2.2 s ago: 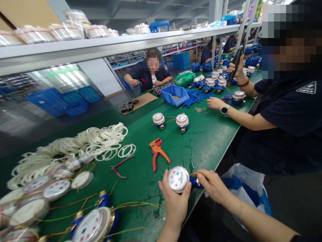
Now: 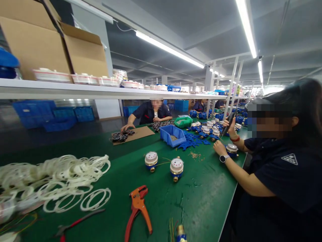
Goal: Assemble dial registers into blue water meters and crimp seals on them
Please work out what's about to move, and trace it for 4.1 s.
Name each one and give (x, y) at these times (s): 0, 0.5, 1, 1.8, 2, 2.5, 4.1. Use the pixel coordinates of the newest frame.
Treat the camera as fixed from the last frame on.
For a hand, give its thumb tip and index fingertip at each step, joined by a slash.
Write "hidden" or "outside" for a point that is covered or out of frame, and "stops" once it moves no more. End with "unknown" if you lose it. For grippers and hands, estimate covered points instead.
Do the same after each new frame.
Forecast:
blue water meter with white dial: hidden hidden outside outside outside (200, 176) (195, 183)
orange wire stripper: (138, 208) (138, 208) (138, 208) (138, 208) (138, 208) (138, 208) (175, 206)

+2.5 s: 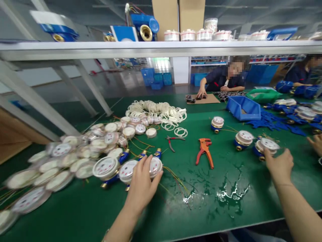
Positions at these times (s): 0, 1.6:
blue water meter with white dial: (153, 166) (196, 173)
orange wire stripper: (205, 151) (235, 153)
left hand: (162, 171)/(155, 157) (195, 185)/(198, 159)
right hand: (261, 150)/(280, 148) (244, 156)/(239, 166)

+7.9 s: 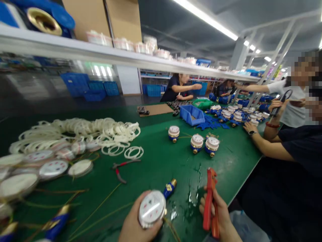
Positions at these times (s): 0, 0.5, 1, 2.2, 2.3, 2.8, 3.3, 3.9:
blue water meter with white dial: (153, 208) (117, 208) (176, 208) (178, 205) (178, 203) (177, 206) stops
orange wire stripper: (211, 200) (218, 202) (222, 200) (214, 170) (206, 167) (217, 190) (175, 215) (187, 161)
left hand: (160, 219)/(150, 194) (125, 215)/(112, 196) (182, 224)/(171, 192) (182, 220)/(175, 189) (182, 220)/(175, 189) (183, 227)/(174, 192) (182, 226)/(176, 196) (181, 226)/(173, 190)
right hand: (213, 189)/(205, 189) (221, 194)/(213, 193) (224, 196)/(217, 191) (196, 176)/(197, 174) (193, 176)/(196, 176) (190, 198)/(192, 189) (163, 233)/(161, 216) (178, 173)/(182, 173)

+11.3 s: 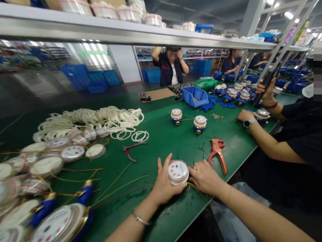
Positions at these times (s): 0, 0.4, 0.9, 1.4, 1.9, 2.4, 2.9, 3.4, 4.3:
blue water meter with white dial: (179, 173) (179, 177) (180, 177) (179, 179) (180, 180) (178, 180) (175, 169) (186, 123) hidden
blue water meter with white dial: (200, 124) (200, 124) (200, 124) (200, 124) (200, 124) (200, 124) (200, 124) (200, 124) (207, 121)
left hand: (184, 185)/(173, 156) (189, 181)/(168, 168) (185, 195)/(178, 156) unknown
right hand: (191, 177)/(189, 171) (194, 182)/(191, 174) (192, 185)/(193, 174) (191, 186)/(194, 180) (218, 164)/(215, 165) (207, 180)/(204, 162) (214, 146)/(213, 136) (212, 159)/(215, 151) (213, 159)/(216, 153)

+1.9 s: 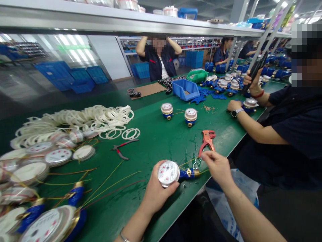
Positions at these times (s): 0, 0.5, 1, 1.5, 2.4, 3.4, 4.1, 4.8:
blue water meter with white dial: (170, 173) (168, 174) (165, 164) (175, 118) hidden (148, 164) (164, 158) (171, 159)
blue water meter with white dial: (190, 117) (190, 117) (190, 117) (190, 117) (196, 115) (197, 119) stops
left hand: (177, 182)/(165, 162) (173, 188)/(167, 160) (172, 168)/(160, 155) (181, 117)/(169, 117) (190, 114)/(183, 104) (144, 175)/(156, 149) (166, 171)/(168, 167) (168, 169)/(180, 177)
right hand: (206, 155)/(204, 156) (196, 171)/(193, 154) (202, 138)/(202, 128) (202, 150)/(205, 143) (204, 151)/(207, 145) (207, 156)/(209, 147) stops

